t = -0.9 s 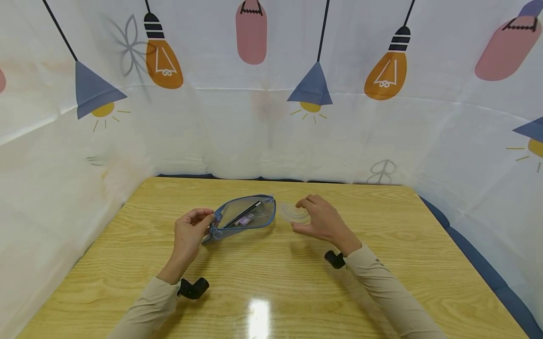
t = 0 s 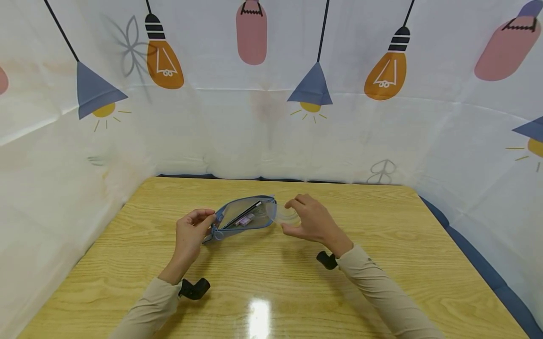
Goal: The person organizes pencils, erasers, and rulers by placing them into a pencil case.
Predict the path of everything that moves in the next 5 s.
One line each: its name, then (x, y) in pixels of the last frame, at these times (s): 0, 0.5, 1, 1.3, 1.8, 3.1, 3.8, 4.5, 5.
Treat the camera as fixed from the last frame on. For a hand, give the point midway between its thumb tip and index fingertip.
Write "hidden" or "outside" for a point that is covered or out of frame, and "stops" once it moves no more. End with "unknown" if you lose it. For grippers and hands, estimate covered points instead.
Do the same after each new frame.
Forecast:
clear plastic protractor: (283, 214) (277, 213) (271, 213) (269, 213) (266, 213) (262, 216) (258, 218) (254, 218) (252, 220)
right hand: (285, 219) (280, 219) (274, 220) (271, 220) (267, 220) (262, 223) (257, 228) (255, 228) (253, 229)

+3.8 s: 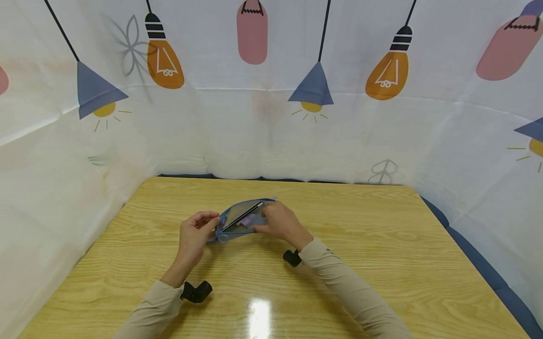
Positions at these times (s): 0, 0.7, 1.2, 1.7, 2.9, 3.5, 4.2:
blue mesh pencil case: (243, 219) (242, 221) (242, 220) (243, 220) (248, 218) (254, 220) (258, 225)
left hand: (217, 219) (219, 219) (218, 220) (218, 220) (221, 217) (229, 222) (233, 228)
right hand: (258, 228) (256, 228) (253, 229) (251, 228) (267, 210) (279, 206) (286, 214)

